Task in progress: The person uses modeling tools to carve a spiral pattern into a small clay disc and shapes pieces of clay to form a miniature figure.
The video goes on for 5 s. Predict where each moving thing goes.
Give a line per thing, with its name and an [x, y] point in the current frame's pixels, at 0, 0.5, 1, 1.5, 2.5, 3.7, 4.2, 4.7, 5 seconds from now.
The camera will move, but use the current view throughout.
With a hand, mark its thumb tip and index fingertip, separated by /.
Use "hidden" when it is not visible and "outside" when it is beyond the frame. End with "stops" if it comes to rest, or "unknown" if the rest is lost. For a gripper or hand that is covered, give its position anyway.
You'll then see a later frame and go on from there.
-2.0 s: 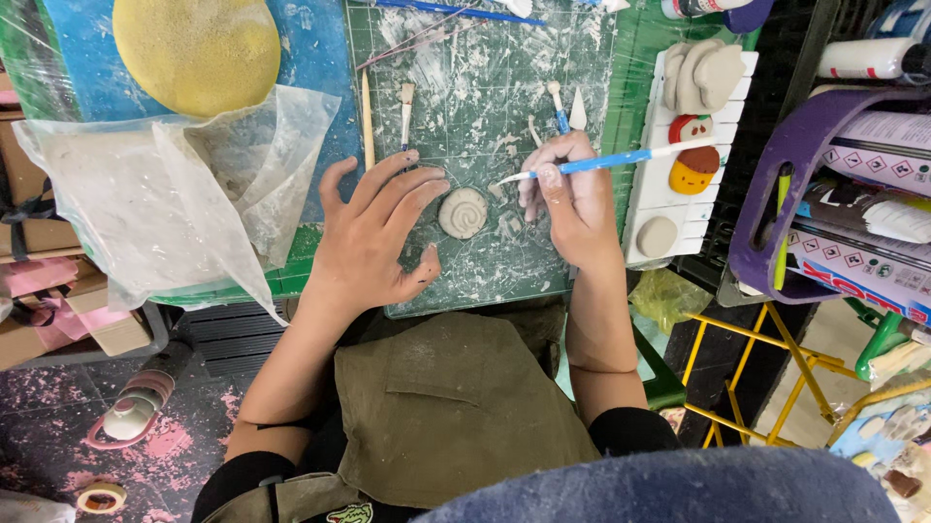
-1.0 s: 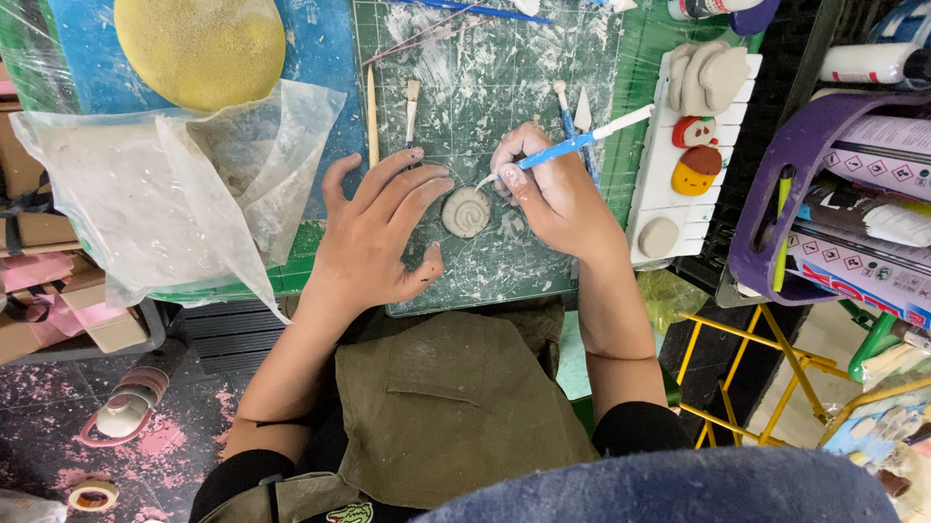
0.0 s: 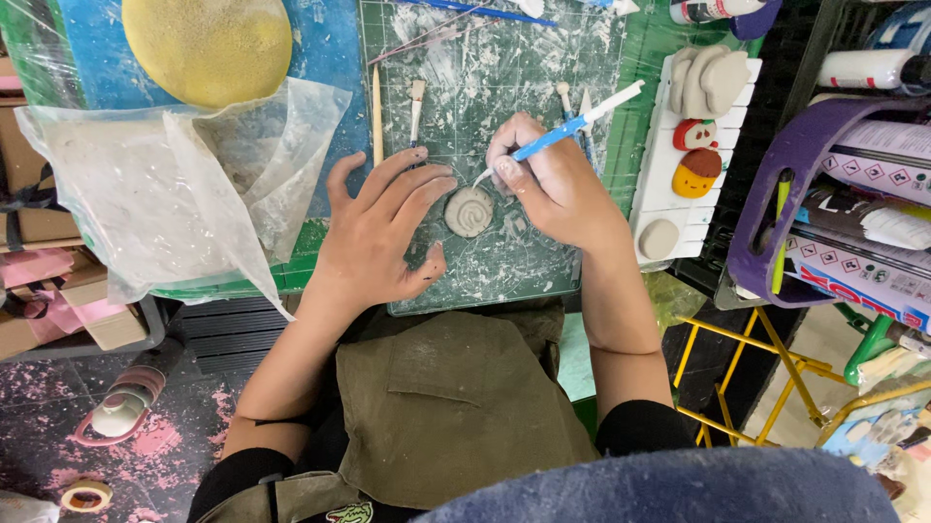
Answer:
blue modeling tool with curved tip and flat end: [560, 134] [558, 130] [564, 129] [538, 132] [523, 131] [511, 126] [485, 110] [434, 81] [399, 100]
left hand: [442, 245]/[447, 182] [440, 242]/[447, 182] [442, 244]/[446, 182] [444, 245]/[446, 180] [447, 249]/[447, 180] [419, 219]/[432, 168] [420, 217]/[424, 166] [431, 193]/[415, 168] [435, 187]/[414, 176]
right hand: [498, 158]/[503, 167] [498, 158]/[506, 165] [501, 153]/[504, 161] [481, 171]/[491, 168] [477, 168]/[482, 162] [467, 166]/[473, 167] [456, 166]/[462, 154] [427, 173]/[429, 145] [423, 162]/[428, 149]

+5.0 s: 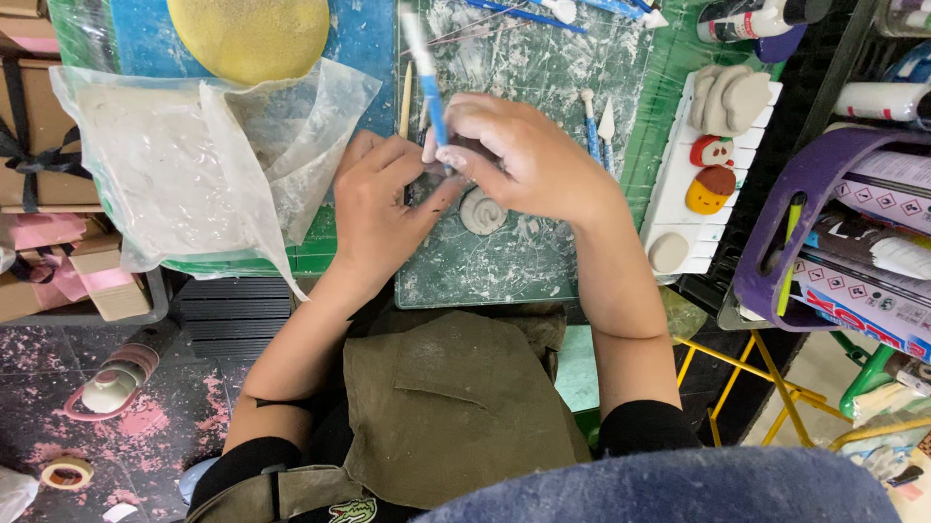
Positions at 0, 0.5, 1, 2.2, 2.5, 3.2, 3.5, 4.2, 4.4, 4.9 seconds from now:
blue modeling tool with curved tip and flat end: [431, 94] [431, 114] [436, 121] [467, 94] [441, 124] [428, 147] [421, 155] [398, 156] [400, 154] [423, 155]
left hand: [456, 183]/[437, 171] [458, 186]/[438, 183] [461, 189]/[441, 186] [431, 180]/[438, 160] [399, 203]/[405, 169] [389, 207]/[396, 179] [388, 207]/[398, 179] [389, 205]/[383, 182] stops
right hand: [448, 157]/[454, 144] [454, 171]/[450, 155] [458, 177]/[452, 166] [460, 149]/[455, 150] [454, 176]/[448, 175] [448, 190]/[445, 190] [443, 195]/[443, 191] [437, 197]/[428, 183] [435, 195]/[433, 182] [451, 200]/[452, 197]

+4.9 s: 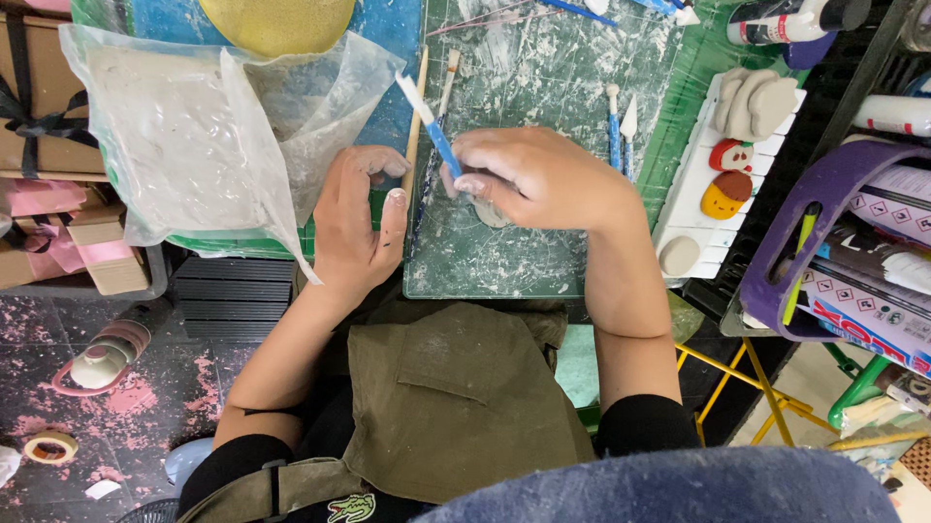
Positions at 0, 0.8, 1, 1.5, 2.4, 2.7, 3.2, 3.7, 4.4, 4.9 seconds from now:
blue modeling tool with curved tip and flat end: [438, 138] [602, 356] [539, 355] [471, 324] [464, 313] [463, 312] [472, 320] [459, 308] [454, 308] [649, 309]
left hand: [401, 186]/[394, 166] [427, 201]/[440, 181] [426, 200]/[443, 175] [419, 200]/[441, 173] [420, 199]/[445, 168] [421, 200]/[443, 168] [420, 199]/[442, 167] [420, 200]/[443, 166] [418, 202]/[442, 166] [417, 208]/[438, 178]
right hand: [465, 186]/[466, 184] [554, 302]/[538, 285] [514, 303]/[515, 287] [458, 254]/[465, 256] [454, 250]/[456, 251] [453, 249]/[455, 247] [456, 257]/[459, 255] [447, 241]/[452, 241] [444, 243]/[450, 239] [637, 267]/[633, 253]

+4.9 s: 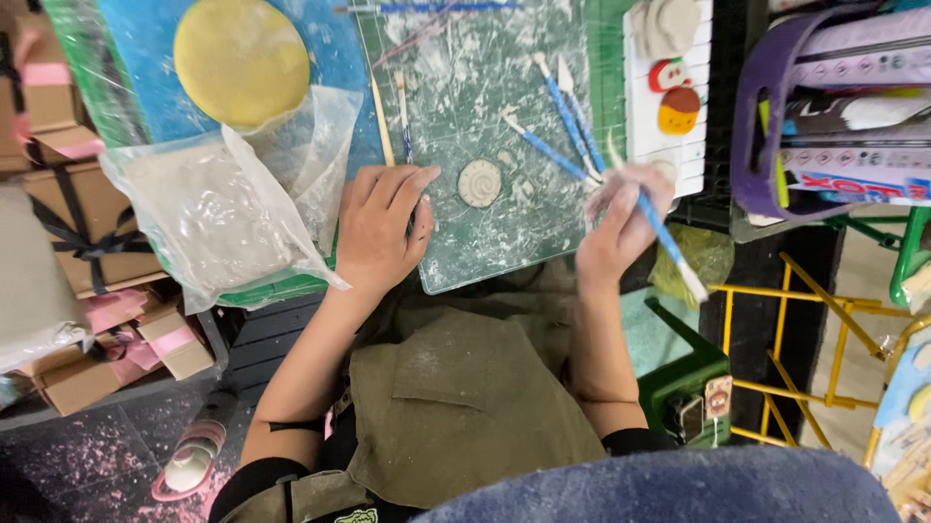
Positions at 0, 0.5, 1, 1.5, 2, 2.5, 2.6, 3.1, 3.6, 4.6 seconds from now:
blue modeling tool with curved tip and flat end: [655, 225] [523, 249] [542, 240] [478, 143] [384, 63] [403, 85] [398, 74] stops
left hand: [422, 204]/[433, 169] [434, 220]/[442, 182] [426, 200]/[427, 167] [466, 205]/[465, 175] [405, 135]/[380, 132] [392, 123]/[392, 101] [402, 139]/[411, 81] [611, 217]/[618, 101] [516, 122]/[529, 38] [426, 176]/[432, 124]
right hand: [636, 200]/[629, 192] [522, 216]/[520, 203] [543, 208]/[550, 194] [477, 123]/[477, 95] [601, 122]/[695, 87] [572, 115]/[619, 60] [575, 110]/[609, 52] [633, 231]/[538, 126] [697, 157]/[545, 89] [563, 139]/[572, 114]

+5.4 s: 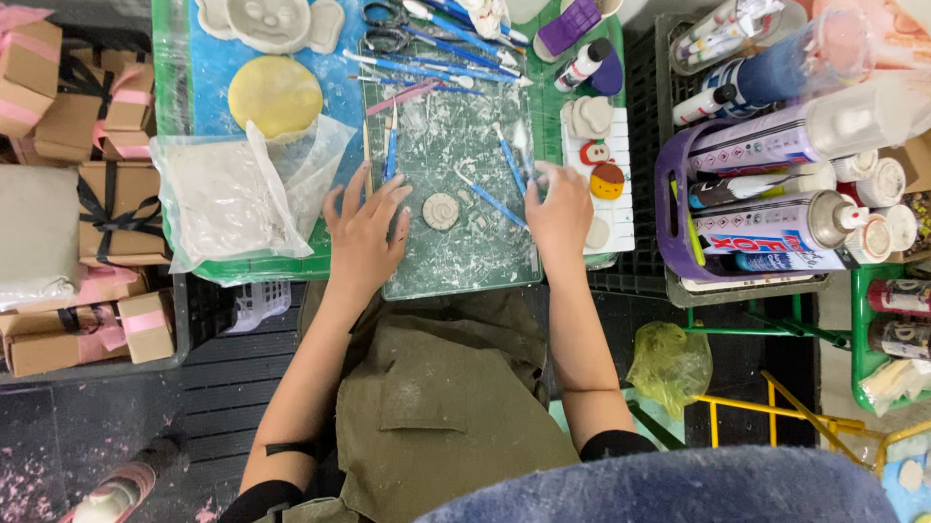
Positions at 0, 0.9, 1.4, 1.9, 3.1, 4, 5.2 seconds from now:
blue modeling tool with spear-shaped blade: [528, 163] [467, 150] [469, 158] [485, 174] [480, 232] [477, 239] [482, 215]
right hand: [532, 188]/[540, 166] [483, 188]/[473, 185] [485, 189]/[476, 192] [495, 204]/[487, 198] [500, 261]/[478, 241] [484, 268]/[475, 250] [482, 233]/[492, 220]

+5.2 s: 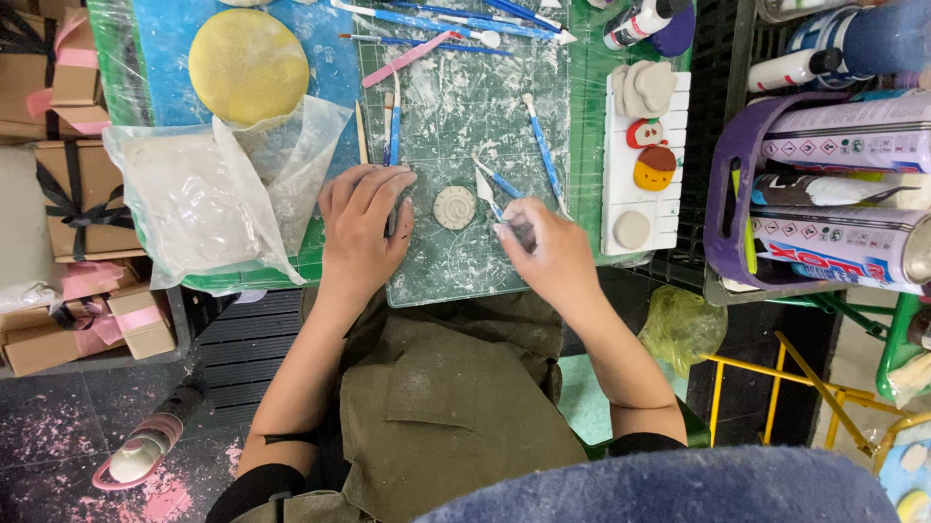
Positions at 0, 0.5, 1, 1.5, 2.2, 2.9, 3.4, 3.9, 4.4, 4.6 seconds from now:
blue modeling tool with spear-shaped blade: [502, 221] [519, 200] [526, 213] [526, 213] [526, 213] [526, 213] [526, 213] [542, 192] [554, 165] [554, 165]
blue modeling tool with thin curved tip: [508, 186] [508, 186] [535, 144] [531, 249] [514, 269] [419, 223] [396, 177] [418, 136] [436, 169] [436, 169]
blue modeling tool with rounded shell tip: [545, 154] [545, 154] [545, 154] [545, 154] [545, 154] [545, 154] [545, 154] [545, 154] [547, 135] [528, 197]
left hand: [406, 205]/[409, 175] [407, 206]/[410, 176] [406, 208]/[409, 177] [510, 243]/[506, 218] [492, 260]/[488, 243] [410, 220]/[403, 206] [395, 157]/[376, 147] [407, 145]/[386, 121] [443, 175]/[430, 153] [487, 200]/[485, 148]
right hand: [498, 230]/[511, 215] [516, 201]/[526, 196] [517, 131]/[526, 126] [536, 194]/[543, 177] [536, 209]/[534, 200] [557, 179]/[559, 169] [544, 188]/[542, 173] [533, 199]/[540, 177] [553, 150]/[558, 130] [536, 201]/[531, 184]

